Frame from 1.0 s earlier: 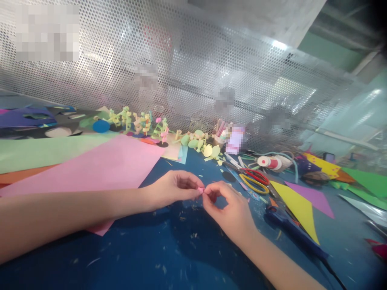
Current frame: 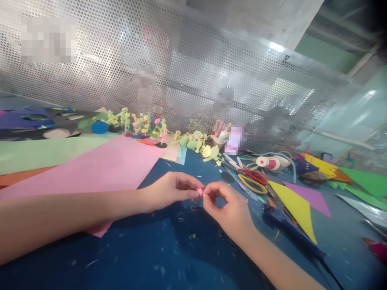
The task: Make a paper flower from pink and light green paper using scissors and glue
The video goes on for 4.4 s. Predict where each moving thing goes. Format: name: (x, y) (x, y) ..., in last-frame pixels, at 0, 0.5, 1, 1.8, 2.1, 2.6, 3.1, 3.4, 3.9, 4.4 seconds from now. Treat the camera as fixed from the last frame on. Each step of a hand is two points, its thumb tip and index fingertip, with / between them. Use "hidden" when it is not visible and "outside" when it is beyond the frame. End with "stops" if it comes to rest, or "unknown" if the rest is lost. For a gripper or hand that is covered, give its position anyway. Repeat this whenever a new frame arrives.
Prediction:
left hand: (201, 196)/(205, 191) (200, 191)/(204, 185) (200, 196)/(204, 191) (200, 191)/(202, 183) (200, 189)/(203, 184) (201, 192)/(208, 185) (201, 195)/(207, 187) (202, 201)/(208, 196) (200, 194)/(201, 186) (201, 193)/(205, 189)

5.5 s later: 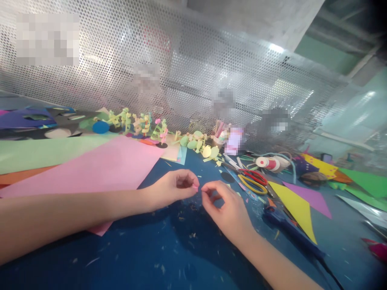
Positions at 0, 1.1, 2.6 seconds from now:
right hand: (206, 195)/(203, 192) (208, 196)/(205, 198) (210, 183)/(199, 191)

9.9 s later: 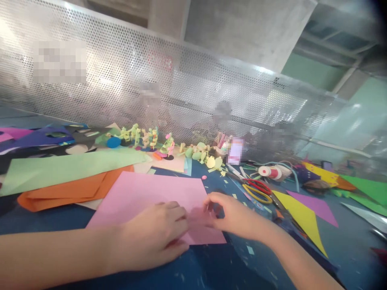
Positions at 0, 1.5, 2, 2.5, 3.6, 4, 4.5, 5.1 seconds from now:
large pink paper sheet: (156, 205) (135, 216) (107, 187) (96, 167) stops
light green paper sheet: (70, 168) (82, 162) (80, 113) (173, 170) (187, 173) (189, 178) stops
black paper disc: (216, 209) hidden (217, 193) hidden hidden hidden hidden hidden
right hand: (204, 221)/(205, 213) (189, 195)/(176, 184) (149, 170)/(139, 163) (181, 169)/(182, 160) (205, 173)/(204, 169) (208, 170)/(209, 176) (212, 169)/(211, 174) (215, 168)/(219, 177)

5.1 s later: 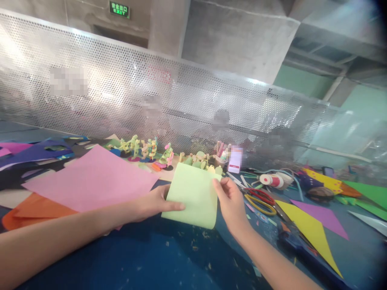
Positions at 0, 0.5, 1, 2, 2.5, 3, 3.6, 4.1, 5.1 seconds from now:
light green paper sheet: (192, 196) (196, 192) (194, 185) (185, 173) (183, 171) (186, 169) (181, 167) (184, 173) (203, 171)
left hand: (185, 206)/(191, 191) (184, 202)/(190, 201) (182, 196)/(188, 196) (180, 190)/(185, 184) (183, 195)/(185, 187) (189, 198)/(193, 190) (188, 192)/(189, 184) (189, 200)/(190, 192) (171, 175)/(185, 185)
right hand: (215, 180)/(220, 190) (221, 178)/(224, 187) (223, 176)/(209, 177) (198, 193)/(200, 197) (198, 191)/(198, 194) (191, 196)/(192, 195) (209, 183)/(205, 190) (196, 194)/(196, 205) (223, 183)/(213, 189)

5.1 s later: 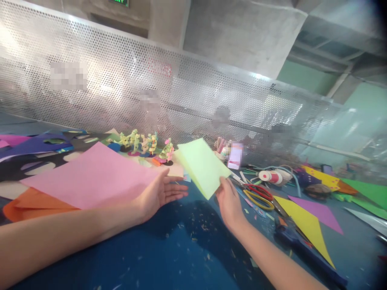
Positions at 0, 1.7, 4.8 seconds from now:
light green paper sheet: (203, 166) (206, 213) (163, 203)
left hand: (171, 168)/(184, 179) (170, 166)/(179, 164) (160, 181)/(182, 157)

